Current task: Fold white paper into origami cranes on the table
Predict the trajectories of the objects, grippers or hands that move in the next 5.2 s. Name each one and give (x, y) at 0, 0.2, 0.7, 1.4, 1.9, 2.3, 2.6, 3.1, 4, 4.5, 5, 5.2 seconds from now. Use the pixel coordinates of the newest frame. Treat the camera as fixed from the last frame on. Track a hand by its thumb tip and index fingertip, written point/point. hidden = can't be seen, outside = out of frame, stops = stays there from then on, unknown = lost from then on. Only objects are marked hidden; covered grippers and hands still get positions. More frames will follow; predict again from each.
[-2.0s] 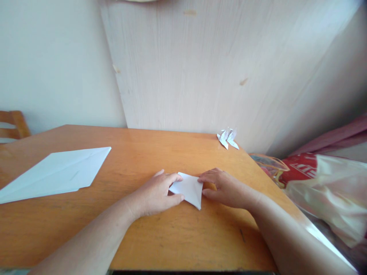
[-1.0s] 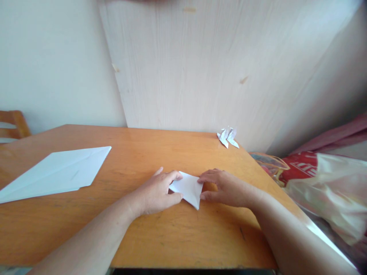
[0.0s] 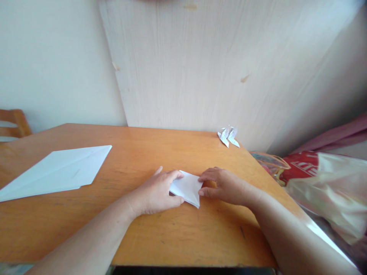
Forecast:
left hand: (179, 197)/(186, 181) (185, 199)/(187, 184) (191, 201)/(186, 183) (179, 198)/(186, 181) (178, 192)/(186, 181) (179, 185)/(182, 188) (179, 179)/(180, 184) (179, 176)/(180, 179) (184, 176)/(183, 183) stops
right hand: (201, 193)/(198, 187) (200, 193)/(198, 187) (200, 193)/(198, 186) (200, 195)/(198, 187) (202, 184)/(197, 183) (205, 180)/(197, 181) (203, 182)/(202, 184) (205, 180)/(205, 183) (203, 179)/(204, 182) (204, 171)/(208, 182) (209, 182)/(208, 185) (207, 182)/(206, 185)

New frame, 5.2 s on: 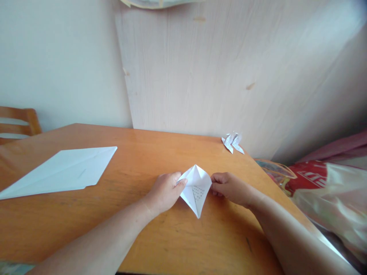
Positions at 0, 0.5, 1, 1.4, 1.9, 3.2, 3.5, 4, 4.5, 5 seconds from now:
right hand: (211, 188)/(211, 191) (207, 185)/(209, 191) (207, 185)/(209, 190) (205, 174)/(211, 187) (209, 173)/(213, 188) (201, 182)/(206, 192) (207, 178)/(209, 191) (209, 186)/(208, 189) (203, 187)/(204, 190) (203, 188)/(205, 190)

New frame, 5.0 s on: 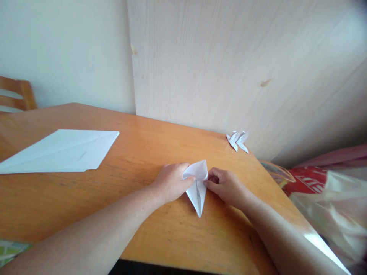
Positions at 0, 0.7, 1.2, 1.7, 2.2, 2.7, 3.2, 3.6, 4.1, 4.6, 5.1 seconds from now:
left hand: (194, 177)/(191, 178) (202, 182)/(193, 172) (200, 179)/(191, 178) (198, 179)/(194, 172) (184, 173)/(175, 178) (180, 182)/(179, 184) (183, 175)/(178, 179) (186, 173)/(177, 179) (183, 170)/(184, 181) (187, 179)/(183, 180) (185, 179)/(182, 179)

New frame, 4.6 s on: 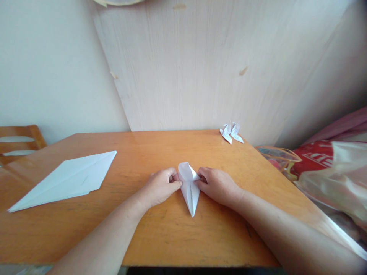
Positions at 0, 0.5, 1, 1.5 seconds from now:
white folded origami paper: (190, 187) (189, 187) (190, 181) (193, 180)
left hand: (181, 182)/(178, 184) (181, 183)/(177, 183) (189, 183)/(184, 188) (191, 193)/(186, 185)
right hand: (200, 181)/(203, 183) (199, 181)/(203, 184) (198, 183)/(202, 187) (192, 177)/(201, 179)

